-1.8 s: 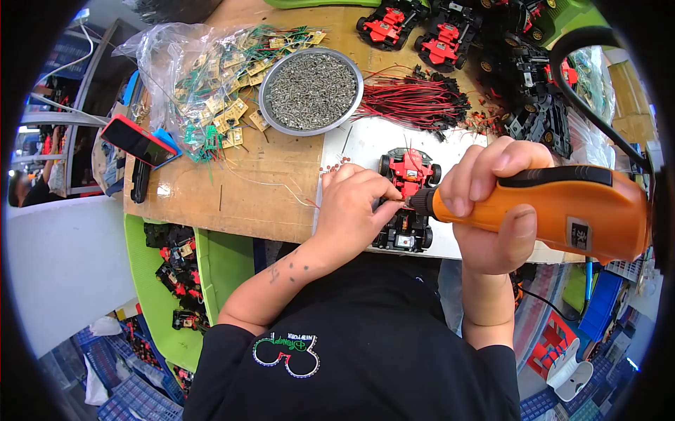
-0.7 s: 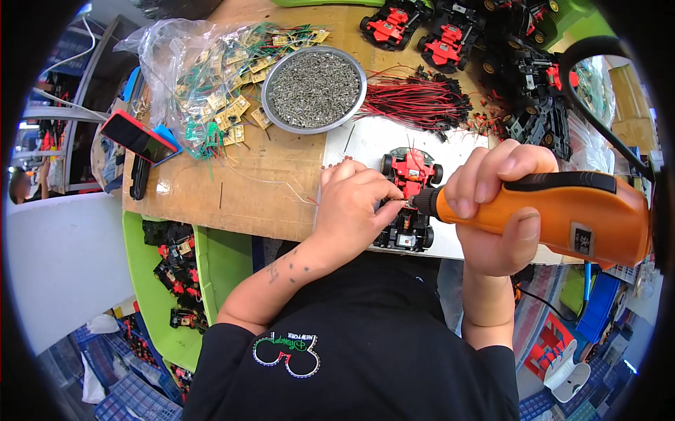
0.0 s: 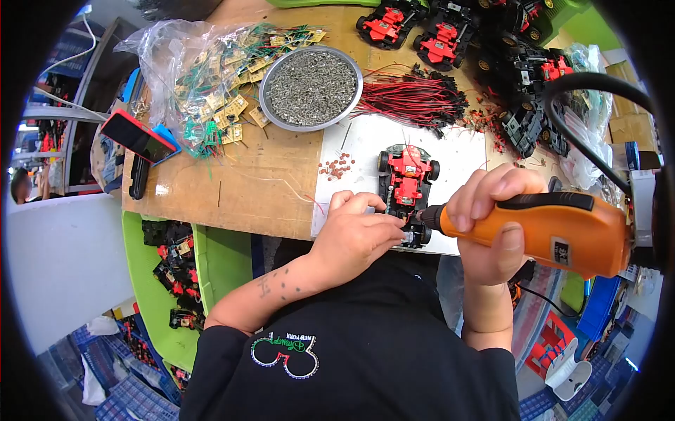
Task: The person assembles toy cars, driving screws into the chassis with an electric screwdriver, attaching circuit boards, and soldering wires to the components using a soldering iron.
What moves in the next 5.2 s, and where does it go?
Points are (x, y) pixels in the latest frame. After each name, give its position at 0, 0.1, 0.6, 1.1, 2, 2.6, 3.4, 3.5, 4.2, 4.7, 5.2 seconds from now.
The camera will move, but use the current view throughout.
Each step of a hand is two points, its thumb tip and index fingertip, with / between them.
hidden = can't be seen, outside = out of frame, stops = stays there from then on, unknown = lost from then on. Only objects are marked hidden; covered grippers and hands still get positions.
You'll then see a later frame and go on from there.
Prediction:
orange electric screwdriver: (536, 228) (531, 227) (516, 236) (535, 273) (510, 258) (580, 96) stops
blue and black soldering iron: (586, 284) (586, 284) (586, 284) (586, 284) (586, 284) (586, 284) (590, 279) (574, 289) (542, 258) (511, 271) (479, 258)
left hand: (396, 243)/(399, 236) (395, 243)/(398, 236) (395, 244)/(397, 236) (396, 239)/(397, 230) (400, 247)/(396, 217) (407, 179)/(397, 147) (425, 171)/(428, 165) (430, 186)/(436, 179) (413, 208)/(410, 203) (396, 213)/(392, 208) (398, 213)/(393, 207)
right hand: (513, 235)/(498, 182) (505, 233)/(492, 181) (475, 235)/(478, 194) (519, 310)/(503, 226) (468, 261)/(472, 217) (563, 217)/(581, 186) (584, 271)/(589, 264) (563, 271)/(573, 268) (523, 251)/(532, 245) (486, 271)/(498, 252) (454, 259)/(461, 241)

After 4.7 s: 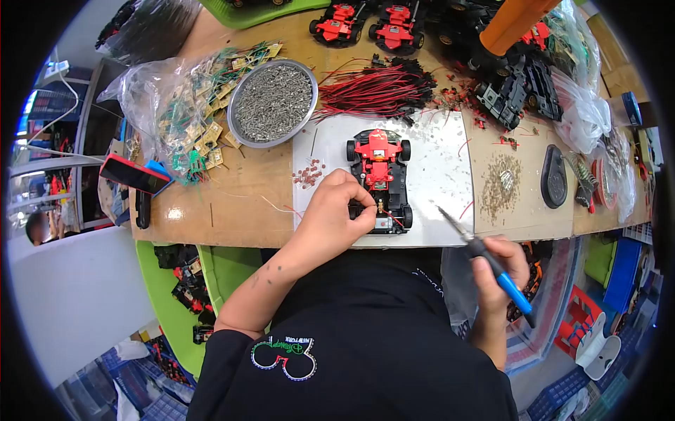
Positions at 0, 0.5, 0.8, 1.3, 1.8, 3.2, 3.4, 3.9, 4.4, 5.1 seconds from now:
blue and black soldering iron: (487, 263) (452, 252) (450, 249) (457, 239) (442, 223) (427, 205) (408, 187) (431, 173) (432, 180) (458, 188)
green and tan circuit board with wires: hidden hidden hidden hidden hidden (238, 142) (318, 151) (378, 171) (393, 188) (416, 195)
left hand: (369, 212)/(365, 207) (372, 211)/(367, 205) (372, 210)/(367, 205) (371, 210)/(367, 204) (373, 208)/(367, 202) (220, 155)/(221, 144) (297, 168)/(299, 154) (374, 211)/(366, 196) (369, 210)/(372, 187) (353, 227)/(351, 190)
right hand: (473, 262)/(486, 239) (436, 252)/(441, 232) (432, 251)/(438, 230) (441, 244)/(452, 218) (413, 238)/(420, 208) (399, 209)/(400, 189) (369, 199)/(381, 163) (391, 179)/(409, 147) (400, 192)/(411, 163) (429, 193)/(443, 166)

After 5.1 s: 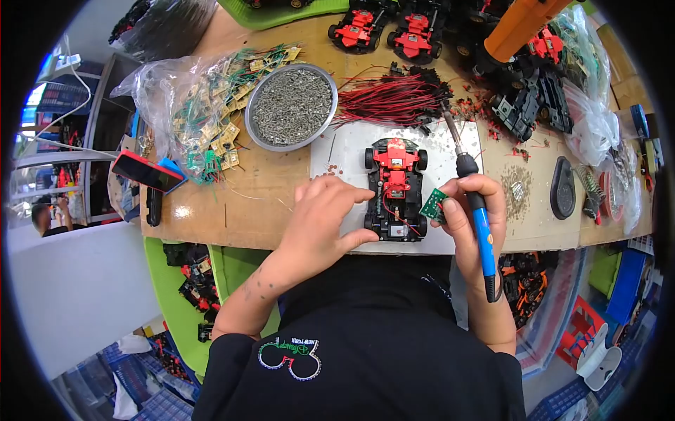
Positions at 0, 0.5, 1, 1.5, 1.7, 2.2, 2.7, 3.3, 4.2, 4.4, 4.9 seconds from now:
blue and black soldering iron: (475, 200) (460, 221) (451, 219) (469, 272) (464, 274) (470, 270) (462, 206) (461, 207) (452, 208) (468, 229) (458, 262)
green and tan circuit board with wires: (433, 205) (425, 219) (417, 217) (421, 202) (421, 201) (421, 201) (422, 200) (421, 202) (413, 201) (413, 194) (412, 190)
left hand: (370, 233)/(370, 197) (407, 232)/(409, 224) (404, 224)/(403, 218) (400, 209)/(399, 207) (401, 209)/(400, 208) (402, 208)/(401, 210) (369, 204)/(371, 194) (385, 210)/(387, 203) (397, 206)/(394, 202) (393, 202)/(392, 200) (394, 197)/(393, 196)
right hand: (446, 203)/(461, 178) (439, 217)/(439, 208) (429, 217)/(432, 206) (443, 278)/(461, 247) (447, 269)/(458, 253) (447, 267)/(459, 248) (433, 205)/(441, 177) (433, 206)/(440, 178) (424, 207)/(427, 179) (436, 239)/(456, 199) (443, 259)/(455, 241)

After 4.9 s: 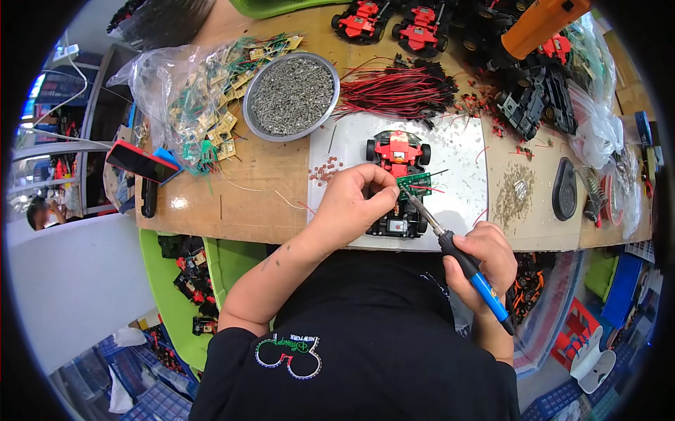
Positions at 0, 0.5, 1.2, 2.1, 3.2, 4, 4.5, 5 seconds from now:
blue and black soldering iron: (461, 261) (489, 224) (457, 177) (445, 205) (439, 194) (460, 255) (464, 255) (465, 254)
green and tan circuit board with wires: (415, 185) (415, 188) (408, 194) (409, 211) (395, 228) (396, 224) stops
left hand: (396, 191)/(395, 191) (398, 192)/(397, 192) (414, 207)/(416, 175) (407, 193)/(402, 184) (396, 208)/(394, 199) (395, 202)/(392, 196) unknown
right hand: (446, 257)/(459, 239) (455, 231)/(477, 196) (424, 207)/(444, 144) (411, 221)/(429, 179) (421, 195)/(422, 164) (444, 248)/(452, 231) (445, 249)/(455, 230) (448, 248)/(459, 230)

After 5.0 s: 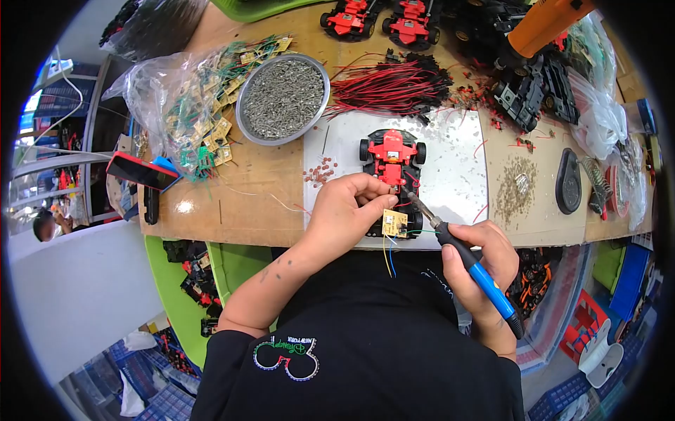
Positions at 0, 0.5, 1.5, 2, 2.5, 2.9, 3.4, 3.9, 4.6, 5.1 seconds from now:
blue and black soldering iron: (462, 255) (460, 258) (469, 239) (431, 226) (430, 219) (465, 225) (467, 222) stops
green and tan circuit board with wires: (394, 223) (393, 220) (395, 218) (394, 220) (391, 218) (377, 209) (386, 214) stops
left hand: (393, 200)/(389, 195) (380, 197)/(374, 192) (381, 195)/(375, 196) (377, 200)/(373, 197) (385, 218)/(384, 209) (381, 169)/(377, 168) (392, 167)/(382, 171) stops
right hand: (444, 248)/(455, 230) (434, 245)/(447, 229) (431, 246)/(453, 211) (380, 271)/(405, 211) (397, 232)/(404, 200) (428, 234)/(450, 186) (446, 213)/(456, 194) (441, 210)/(449, 192) (442, 209)/(448, 189) unknown

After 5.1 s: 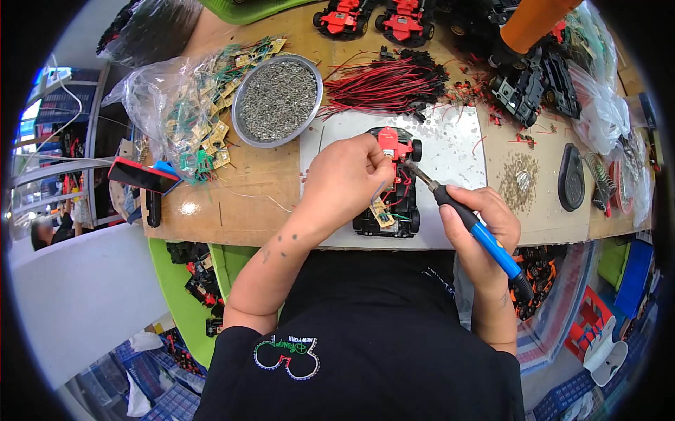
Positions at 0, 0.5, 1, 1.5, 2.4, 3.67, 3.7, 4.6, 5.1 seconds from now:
blue and black soldering iron: (460, 219) (460, 221) (455, 214) (454, 213) (452, 212) (472, 228) (472, 228) (476, 282) (465, 281)
green and tan circuit board with wires: (382, 214) (373, 210) (373, 206) (373, 206) (371, 207) (373, 206) (372, 206) (367, 205) (368, 203)
left hand: (386, 166)/(375, 171) (368, 167)/(363, 162) (373, 160)/(363, 158) (373, 161)/(366, 158) (377, 164)/(367, 142) (374, 164)/(368, 136) (374, 164)/(368, 138) (374, 233)/(379, 224) (384, 229)/(381, 226)

